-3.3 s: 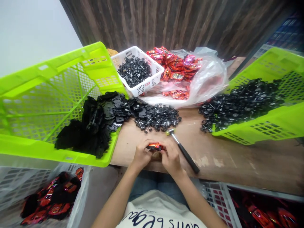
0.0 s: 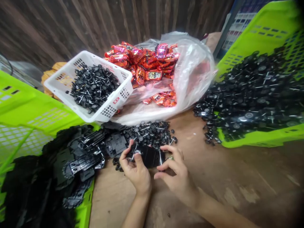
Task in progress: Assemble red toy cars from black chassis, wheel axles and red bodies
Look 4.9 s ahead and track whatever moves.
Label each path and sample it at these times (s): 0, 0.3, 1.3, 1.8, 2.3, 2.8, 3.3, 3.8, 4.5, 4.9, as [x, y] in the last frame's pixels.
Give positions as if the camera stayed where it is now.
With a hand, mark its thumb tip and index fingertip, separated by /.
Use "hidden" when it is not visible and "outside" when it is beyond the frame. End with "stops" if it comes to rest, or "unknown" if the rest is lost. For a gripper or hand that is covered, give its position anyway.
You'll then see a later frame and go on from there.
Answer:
black car chassis: [147, 156] [155, 155] [147, 156] [162, 160] [168, 167] outside [172, 211] [175, 208] hidden hidden
red toy car body: hidden hidden [157, 99] [178, 163] [179, 171] outside [183, 211] [186, 208] [174, 215] [178, 218]
metal axle with black wheels: [161, 157] [166, 156] [153, 161] hidden hidden hidden hidden hidden hidden hidden
left hand: [137, 153]/[131, 149] [152, 154]/[138, 146] [142, 151]/[133, 144] [168, 169]/[162, 150] [177, 182]/[168, 160] outside/[179, 211] [172, 224]/[169, 187] [171, 212]/[170, 180] [165, 227]/[164, 193] [163, 227]/[168, 198]
right hand: [157, 169]/[163, 171] [157, 162]/[165, 149] [155, 93]/[159, 91] [174, 176]/[179, 156] [176, 179]/[180, 159] [201, 219]/[191, 190] [179, 221]/[182, 185] [183, 218]/[187, 183] [174, 224]/[170, 187] [178, 224]/[175, 189]

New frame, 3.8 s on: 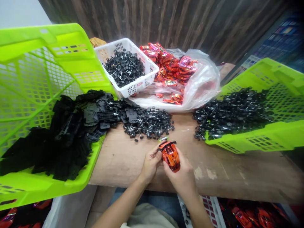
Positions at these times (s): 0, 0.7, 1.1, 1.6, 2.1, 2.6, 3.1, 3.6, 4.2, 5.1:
black car chassis: [164, 155] hidden hidden hidden hidden hidden hidden hidden hidden [149, 166]
red toy car body: [171, 156] [163, 156] [165, 158] [160, 159] [150, 158] [153, 157] [154, 152] [153, 157] [146, 162] [147, 161]
left hand: [163, 151]/[165, 141] [158, 155]/[160, 144] [157, 155]/[162, 147] [163, 161]/[161, 147] [153, 157]/[147, 147] [144, 152]/[148, 145] [156, 157]/[149, 147] [152, 158]/[147, 148] [146, 156]/[144, 150] [148, 168]/[145, 156]
right hand: [166, 162]/[175, 147] [161, 162]/[163, 145] [163, 162]/[166, 148] [162, 161]/[163, 144] [155, 159]/[154, 143] [153, 159]/[157, 145] [154, 159]/[159, 144] [156, 158]/[156, 147] [150, 153]/[150, 157] [152, 166]/[151, 161]

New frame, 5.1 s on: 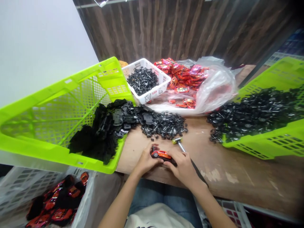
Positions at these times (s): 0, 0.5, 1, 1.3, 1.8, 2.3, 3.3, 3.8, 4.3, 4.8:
black car chassis: [164, 159] [167, 163] [163, 155] [163, 154] [163, 150] [175, 156] [167, 156] hidden hidden hidden
red toy car body: [162, 155] [164, 155] [160, 157] [162, 157] [157, 146] [176, 152] [165, 153] hidden hidden hidden
black car chassis: hidden hidden hidden hidden hidden hidden hidden hidden [142, 115] [129, 125]
left hand: [164, 161]/[160, 151] [169, 157]/[165, 155] [160, 151]/[156, 147] [159, 150]/[156, 147] [160, 151]/[158, 138] [169, 155]/[178, 149] [166, 158]/[172, 151] [112, 118]/[91, 117] [140, 119]/[143, 109] [131, 120]/[126, 116]
right hand: [167, 159]/[166, 156] [173, 148]/[172, 154] [192, 165]/[195, 167] [197, 183]/[192, 184] [193, 169]/[194, 166] [181, 155]/[178, 149] [174, 157]/[170, 154] unknown

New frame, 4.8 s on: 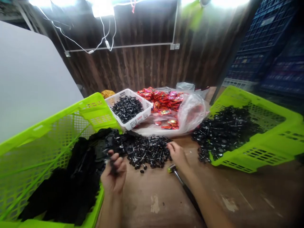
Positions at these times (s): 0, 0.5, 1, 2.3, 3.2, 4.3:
black car chassis: [112, 165] hidden hidden [153, 164] [158, 169] [168, 190]
red toy car body: hidden hidden hidden hidden [165, 130] [182, 186]
metal axle with black wheels: [168, 147] [178, 150] [177, 154] [163, 165] [164, 173] [172, 201]
right hand: [168, 148]/[164, 149] [176, 151]/[176, 149] [174, 153]/[173, 153] [165, 177]/[159, 178] [165, 130]/[166, 127] [177, 192]/[184, 177]

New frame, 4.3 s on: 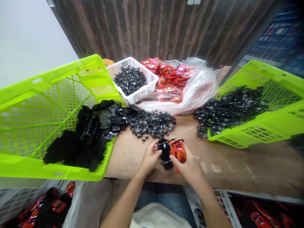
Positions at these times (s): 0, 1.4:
black car chassis: [165, 154] [149, 149]
red toy car body: [178, 152] [154, 151]
left hand: [164, 152]/[161, 142] [154, 149]/[151, 144]
right hand: [173, 155]/[180, 146] [157, 155]/[154, 149]

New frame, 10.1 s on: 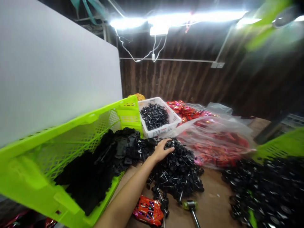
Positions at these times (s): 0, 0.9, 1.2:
left hand: [174, 149]/[172, 140] [180, 153]/[178, 143] [177, 154]/[176, 144]

